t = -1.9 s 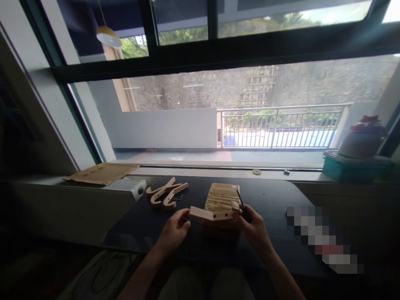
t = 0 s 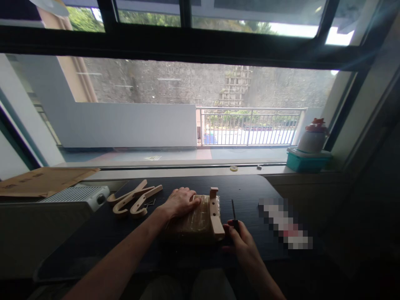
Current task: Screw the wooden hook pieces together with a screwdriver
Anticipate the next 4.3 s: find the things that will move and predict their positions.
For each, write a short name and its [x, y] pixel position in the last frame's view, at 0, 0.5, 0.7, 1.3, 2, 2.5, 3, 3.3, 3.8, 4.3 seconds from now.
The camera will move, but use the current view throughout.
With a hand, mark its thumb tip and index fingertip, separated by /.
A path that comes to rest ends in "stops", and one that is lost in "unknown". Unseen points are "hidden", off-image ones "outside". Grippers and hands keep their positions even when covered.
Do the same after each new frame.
tape-wrapped cardboard box: [194, 222] [167, 225] [167, 211] [159, 219] [159, 218] [154, 217] [156, 216] [157, 217] [158, 219] [160, 219]
curved wooden hook: [216, 216] [200, 204] [202, 196] [196, 204] [196, 206] [190, 210] [188, 207] [188, 207] [188, 209] [190, 213]
black-handled screwdriver: [235, 220] [211, 204] [222, 206] [213, 216] [209, 214] [210, 212] [205, 215] [202, 213] [191, 212] [200, 211]
left hand: [201, 200]/[199, 198] [174, 204]/[175, 195] [176, 196]/[181, 179] [171, 200]/[178, 187] [171, 201]/[176, 186] [184, 201]/[185, 184] [180, 198]/[183, 184] [181, 199]/[184, 184] [182, 200]/[182, 186] [188, 200]/[179, 191]
right hand: [229, 223]/[226, 224] [203, 217]/[203, 210] [214, 211]/[213, 207] [207, 216]/[205, 221] [206, 217]/[205, 214] [211, 218]/[207, 212] [206, 220]/[203, 211] [203, 215]/[199, 209] [203, 216]/[191, 216] [199, 212]/[197, 215]

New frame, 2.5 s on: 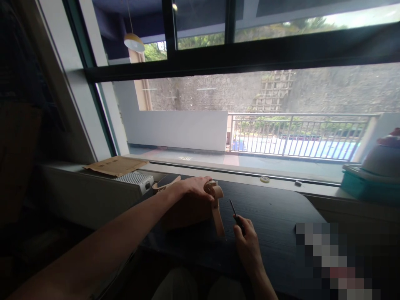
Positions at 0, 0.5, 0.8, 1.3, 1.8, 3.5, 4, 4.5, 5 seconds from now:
black-handled screwdriver: [236, 217] [232, 219] [228, 217] [219, 213] [227, 214] [226, 209] [227, 207] [221, 206] [229, 209]
left hand: [212, 200]/[214, 185] [210, 197]/[213, 184] [210, 198]/[213, 184] [211, 199]/[211, 186] [217, 201]/[209, 190] stops
right hand: [238, 224]/[233, 217] [233, 225]/[230, 215] [230, 219]/[225, 211] [229, 219]/[218, 216] [226, 214]/[223, 217] [227, 215]/[228, 211] [228, 210]/[225, 206] [229, 214]/[222, 212] [227, 210]/[227, 206]

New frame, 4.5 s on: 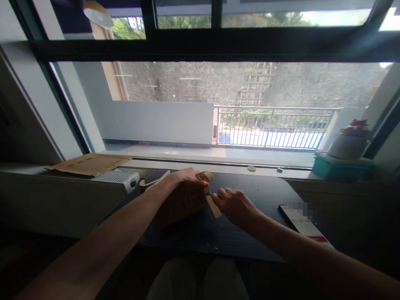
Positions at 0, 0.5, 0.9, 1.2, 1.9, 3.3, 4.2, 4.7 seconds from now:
tape-wrapped cardboard box: [182, 203] [183, 207] [180, 211] [184, 212] [183, 210] [179, 212] stops
curved wooden hook: [210, 197] [212, 202] [212, 205] stops
black-handled screwdriver: [215, 195] [223, 197] [216, 203] [225, 203] [225, 203] [218, 201] [224, 204] [219, 204]
left hand: [208, 185]/[201, 184] [209, 189]/[202, 185] stops
right hand: [224, 202]/[217, 201] [222, 198]/[220, 195] [225, 211]/[219, 209] [223, 201]/[222, 205] [223, 203]/[220, 202] [224, 207]/[221, 207] [223, 204]/[221, 204] [231, 213]/[222, 209]

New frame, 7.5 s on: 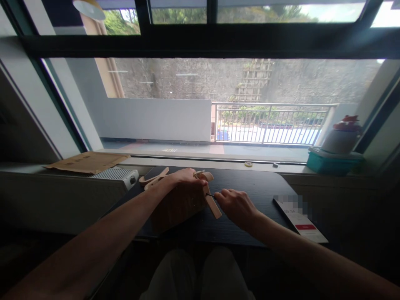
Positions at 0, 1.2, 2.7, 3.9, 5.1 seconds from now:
black-handled screwdriver: [215, 195] [220, 196] [221, 198] [217, 219] [217, 217]
left hand: [208, 183]/[199, 184] [208, 184]/[198, 184] [207, 184]/[197, 184] [200, 195]/[200, 183] [199, 195]/[199, 183]
right hand: [222, 202]/[219, 202] [220, 195]/[221, 199] [219, 198]/[222, 206] [213, 221]/[216, 219] [214, 218]/[217, 222]

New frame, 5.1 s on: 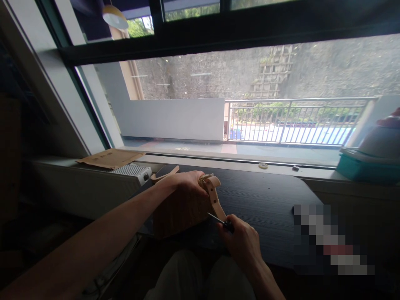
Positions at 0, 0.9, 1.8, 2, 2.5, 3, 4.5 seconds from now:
tape-wrapped cardboard box: [181, 212] [182, 211] [184, 212] [184, 211] [183, 215] [180, 215] [230, 216]
curved wooden hook: [215, 201] [217, 205] [217, 209] [217, 209] [220, 207] [219, 201] [230, 190]
black-handled screwdriver: [225, 223] [238, 219] [226, 209] [224, 208] [228, 207] [224, 202] [246, 197]
left hand: [206, 198]/[207, 184] [207, 197]/[207, 183] [214, 192]/[210, 186] [214, 192]/[209, 186] [215, 191]/[207, 190] [212, 186]/[204, 188] [186, 184]/[187, 182]
right hand: [222, 224]/[225, 229] [236, 222]/[236, 215] [233, 215]/[228, 214] [235, 216]/[227, 213] [228, 207]/[227, 210] [227, 204]/[227, 208] [247, 198]/[247, 200]

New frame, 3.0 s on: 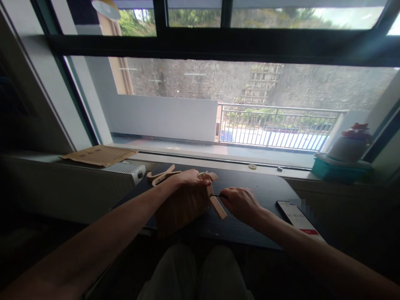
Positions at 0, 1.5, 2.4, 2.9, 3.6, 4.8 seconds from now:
tape-wrapped cardboard box: [182, 209] [225, 211] stops
curved wooden hook: [214, 198] [224, 188] stops
black-handled screwdriver: [221, 197] [239, 194] [237, 194] [237, 193] [237, 193] [249, 191]
left hand: [211, 183]/[202, 186] [183, 183]/[184, 181] [215, 178]/[219, 180] [216, 180]/[220, 180] [215, 181]/[217, 183] [217, 182]/[222, 181]
right hand: [224, 199]/[223, 202] [240, 194]/[239, 196] [239, 192]/[237, 195] [239, 192]/[237, 195] [240, 193]/[237, 196] [250, 195]/[250, 193]

